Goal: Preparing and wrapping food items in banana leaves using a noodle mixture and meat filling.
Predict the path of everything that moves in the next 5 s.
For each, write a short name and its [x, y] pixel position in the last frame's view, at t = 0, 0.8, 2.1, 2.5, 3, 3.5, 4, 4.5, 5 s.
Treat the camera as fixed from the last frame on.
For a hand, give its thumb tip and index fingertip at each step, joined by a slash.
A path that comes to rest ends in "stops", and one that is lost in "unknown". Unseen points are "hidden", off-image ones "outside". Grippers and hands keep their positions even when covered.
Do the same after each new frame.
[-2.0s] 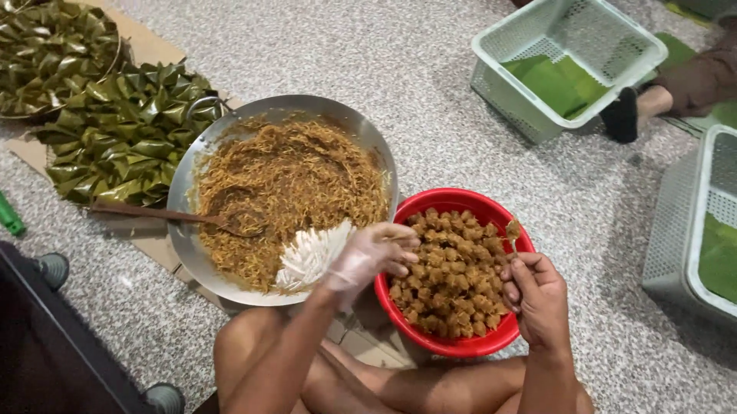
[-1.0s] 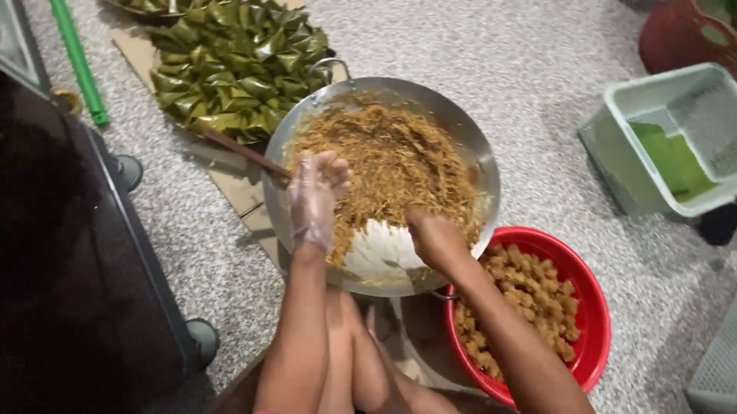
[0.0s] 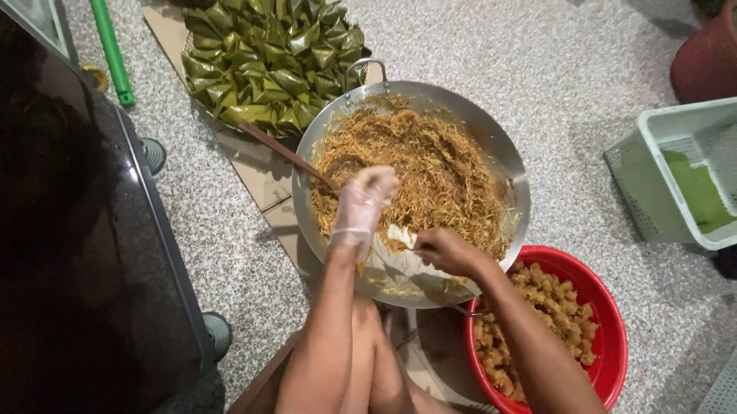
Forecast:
small metal spoon: [402, 246] [448, 235] [548, 324] [542, 323] [535, 323] [534, 323] [537, 326] [629, 343] [674, 356]
brown shredded filling ball: [394, 244] [434, 217] [435, 217] [429, 213] [432, 216] [432, 215] [424, 221] [453, 241] [569, 304]
left hand: [395, 173]/[395, 169] [447, 232]/[452, 222] [437, 196]/[440, 202] [416, 180]/[443, 203] [440, 201]/[447, 194] [427, 187]/[442, 210] [429, 201]/[435, 194] [450, 214]/[465, 234] [582, 323]/[582, 302]
right hand: [422, 253]/[418, 254] [454, 250]/[451, 249] [549, 354]/[550, 347] [544, 355]/[546, 346] [538, 353]/[538, 345] [537, 353]/[539, 344] [541, 356]/[542, 347] [622, 375]/[626, 370] [658, 384]/[668, 378]

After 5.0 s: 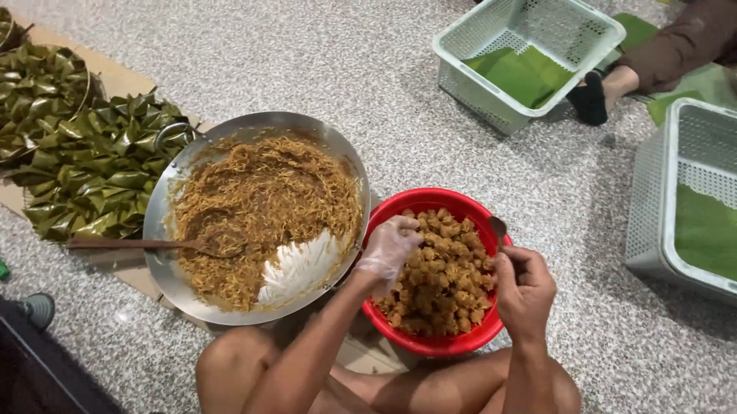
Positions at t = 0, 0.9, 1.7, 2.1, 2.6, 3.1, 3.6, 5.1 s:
small metal spoon: [499, 229] hidden hidden [303, 240] [301, 232] [298, 222] [295, 211] [322, 222]
brown shredded filling ball: hidden hidden hidden [298, 241] [285, 235] [268, 228] [248, 219] [254, 222]
left hand: [422, 243]/[422, 225] [190, 209]/[196, 202] [191, 197]/[197, 192] [208, 199]/[211, 193] [219, 202]/[220, 198] [250, 232]/[245, 216] [265, 224]/[267, 214] [248, 194]/[266, 217]
right hand: [499, 259]/[503, 250] [316, 234]/[317, 233] [321, 239]/[322, 245] [316, 241]/[324, 243] [328, 236]/[331, 241] [309, 239]/[310, 243] [312, 230]/[315, 228] [345, 233]/[349, 237]

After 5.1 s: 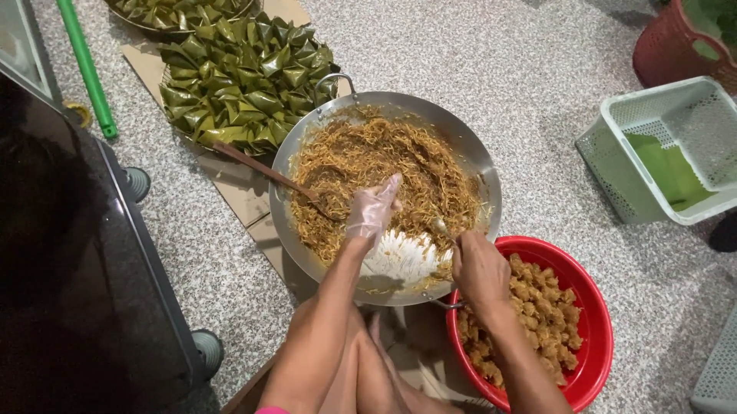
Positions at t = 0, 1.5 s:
small metal spoon: [441, 227] [484, 293]
left hand: [401, 175]/[403, 202] [402, 197]/[404, 192]
right hand: [460, 247]/[461, 253] [494, 335]/[492, 327]

